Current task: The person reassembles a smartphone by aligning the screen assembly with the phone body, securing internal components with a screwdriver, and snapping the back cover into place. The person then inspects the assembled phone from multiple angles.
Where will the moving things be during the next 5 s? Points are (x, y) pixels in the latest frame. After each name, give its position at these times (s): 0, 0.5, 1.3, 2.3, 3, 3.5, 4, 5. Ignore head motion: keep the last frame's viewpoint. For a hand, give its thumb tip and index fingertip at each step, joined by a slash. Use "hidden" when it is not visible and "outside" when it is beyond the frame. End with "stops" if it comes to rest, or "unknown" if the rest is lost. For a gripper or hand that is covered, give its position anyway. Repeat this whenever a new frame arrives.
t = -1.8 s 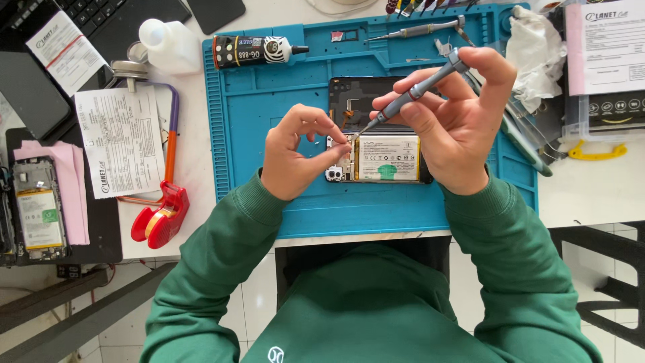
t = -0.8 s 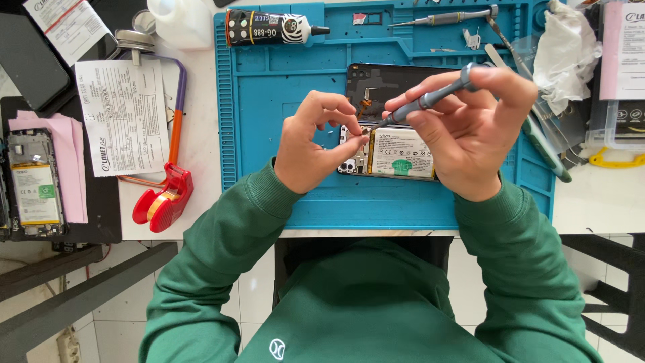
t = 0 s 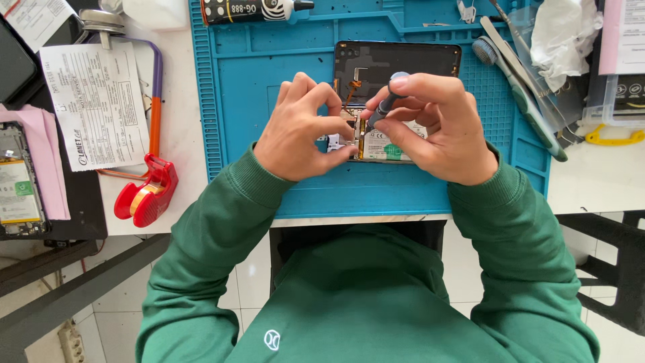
grey-blue precision screwdriver: (384, 105) (376, 107) (375, 132) (373, 129) (368, 122) (435, 68) (448, 54) (425, 67)
left hand: (360, 153)/(348, 139) (358, 153)/(355, 128) (361, 153)/(357, 126) (354, 153)/(355, 130) (352, 153)/(347, 134) (357, 130)/(355, 110) (364, 116)/(356, 104) (350, 115)/(351, 110)
right hand: (379, 124)/(398, 88) (374, 125)/(388, 91) (376, 147)/(388, 132) (376, 140)/(372, 133) (372, 136)/(367, 118) (423, 83)/(489, 33) (433, 68)/(522, 7) (413, 81)/(485, 30)

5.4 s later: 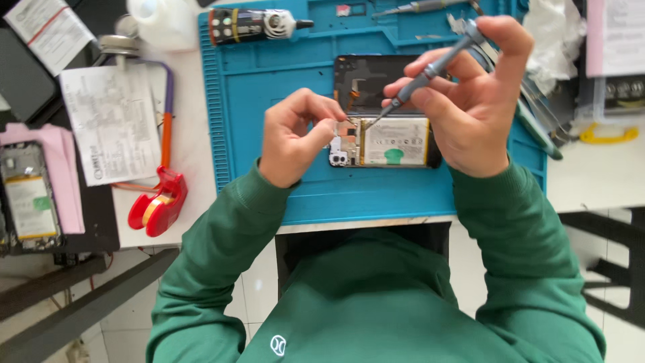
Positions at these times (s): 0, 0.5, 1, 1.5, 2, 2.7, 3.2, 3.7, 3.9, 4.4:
grey-blue precision screwdriver: (425, 76) (429, 78) (412, 91) (400, 97) (403, 99) (397, 110) (378, 132) (378, 125) (374, 129) (369, 143)
smartphone body with screen and battery: (385, 142) (385, 142) (385, 142) (385, 142) (385, 142) (385, 142) (381, 132) (382, 126) stops
left hand: (330, 120)/(329, 125) (358, 139)/(349, 118) (356, 137)/(342, 87) (353, 134)/(342, 86) (357, 141)/(346, 87) (359, 137)/(347, 93) (343, 155)/(344, 136) (342, 147)/(350, 134) (345, 148)/(359, 138) (345, 149)/(347, 143)
right hand: (413, 91)/(472, 31) (416, 96)/(473, 43) (400, 107)/(456, 67) (391, 116)/(432, 79) (392, 117)/(450, 63) (383, 129)/(427, 87) (375, 146)/(392, 108) (375, 139)/(390, 104) (366, 143)/(380, 110) (384, 147)/(377, 130)

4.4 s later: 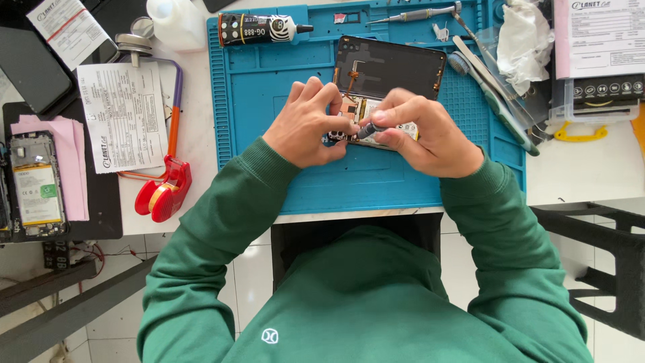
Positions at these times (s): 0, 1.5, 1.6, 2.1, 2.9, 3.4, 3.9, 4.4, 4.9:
grey-blue precision screwdriver: (367, 129) (372, 128) (365, 125) (359, 129) (411, 256) (353, 169) (457, 105) (456, 97) (456, 97)
left hand: (344, 142)/(346, 137) (344, 142)/(348, 136) (345, 142)/(349, 134) (344, 144)/(340, 138) (345, 143)/(357, 132) (337, 130)/(354, 116) (333, 75)/(333, 51) (328, 67)/(332, 39) (334, 70)/(346, 41)
right hand: (379, 134)/(374, 116) (356, 150)/(374, 119) (364, 143)/(375, 116) (351, 141)/(349, 130) (366, 298)/(377, 254) (377, 193)/(316, 166) (453, 112)/(458, 97) (391, 160)/(399, 112) (399, 140)/(392, 115)

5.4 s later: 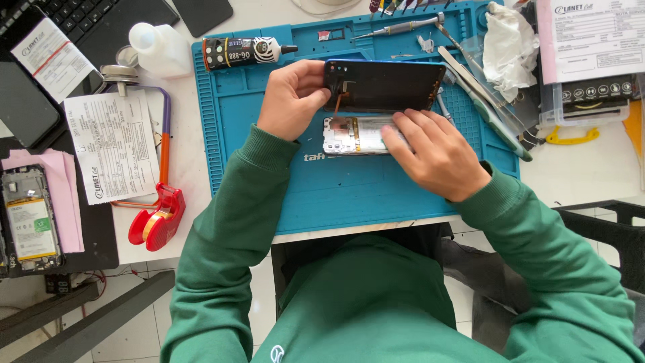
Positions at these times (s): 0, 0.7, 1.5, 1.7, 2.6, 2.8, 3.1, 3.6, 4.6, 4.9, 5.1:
smartphone body with screen and battery: (374, 135) (383, 122) (376, 120) (380, 115) (381, 116) (381, 113) (383, 115) (380, 109) (381, 111) (374, 118) (345, 123)
blue phone back cover with black inside: (383, 87) (390, 86) (378, 95) (380, 91) (382, 106) (382, 109) (383, 105) (381, 95) (382, 98) (376, 104) (341, 118)
left hand: (328, 93)/(336, 69) (332, 99)/(336, 72) (324, 110)/(333, 88) (322, 112)/(332, 91) (320, 109)/(331, 71) (317, 100)/(334, 69) (329, 119)/(332, 66) (324, 116)/(325, 69) (318, 113)/(325, 85) (318, 113)/(322, 78) (299, 106)/(313, 56)
right hand: (391, 136)/(388, 130) (419, 122)/(400, 117) (392, 125)/(396, 101) (389, 119)/(393, 91) (399, 112)/(395, 77) (399, 111)/(395, 76) (400, 112)/(394, 78) (403, 105)/(412, 61) (428, 113)/(429, 94) (409, 122)/(398, 105) (384, 129)/(371, 109)

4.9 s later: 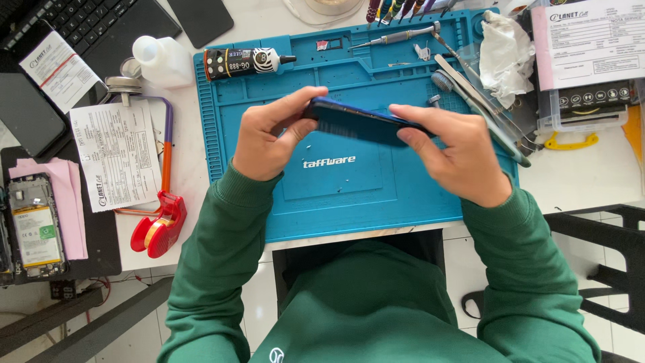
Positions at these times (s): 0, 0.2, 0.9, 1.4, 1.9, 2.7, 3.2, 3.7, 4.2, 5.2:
smartphone body with screen and battery: (370, 126) (341, 132) (341, 125) (344, 126) (346, 123) (363, 133) (377, 126) (377, 125) (360, 129) (336, 136)
blue phone back cover with black inside: (370, 114) (335, 128) (332, 126) (338, 127) (339, 125) (349, 132) (342, 130) (345, 131) (345, 132) (325, 131)
left hand: (315, 122)/(317, 89) (295, 117)/(309, 67) (336, 134)/(314, 65) (348, 140)/(321, 67) (351, 141)/(329, 70) (358, 156)/(343, 73) (341, 136)/(330, 71) (344, 136)/(332, 74) (350, 138)/(329, 77) (341, 137)/(346, 94)
right hand: (404, 130)/(392, 113) (380, 137)/(367, 118) (352, 167)/(350, 111) (358, 163)/(350, 108) (367, 165)/(346, 106) (361, 174)/(361, 85) (380, 134)/(375, 59) (378, 120)/(366, 100) (354, 131)/(331, 96) (355, 134)/(346, 97)

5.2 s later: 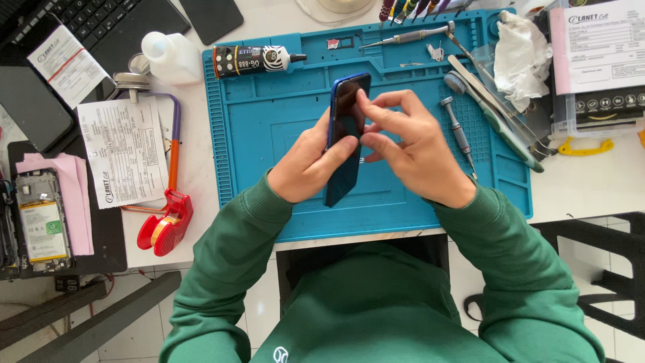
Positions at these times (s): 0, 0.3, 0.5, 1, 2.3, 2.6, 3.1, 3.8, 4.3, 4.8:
smartphone body with screen and battery: (348, 138) (346, 155) (348, 151) (358, 156) (367, 130) (367, 124) (381, 124) (371, 139) (359, 140) (370, 134)
blue phone back cover with black inside: (337, 133) (339, 145) (341, 141) (350, 144) (369, 126) (367, 119) (381, 119) (370, 131) (351, 123) (370, 127)
left hand: (353, 139)/(359, 96) (348, 148)/(370, 125) (342, 145)/(362, 121) (351, 152)/(366, 134) (352, 136)/(361, 124) (344, 133)/(347, 112) (349, 134)/(358, 124) (347, 140)/(358, 126) (340, 142)/(364, 131) (360, 146)/(353, 119)
right hand: (367, 136)/(360, 98) (395, 118)/(389, 96) (394, 122)/(391, 111) (374, 127)/(361, 101) (374, 124)/(369, 116) (396, 113)/(393, 107) (386, 122)/(358, 118) (383, 138)/(390, 111) (373, 142)/(361, 143) (421, 122)/(415, 113)

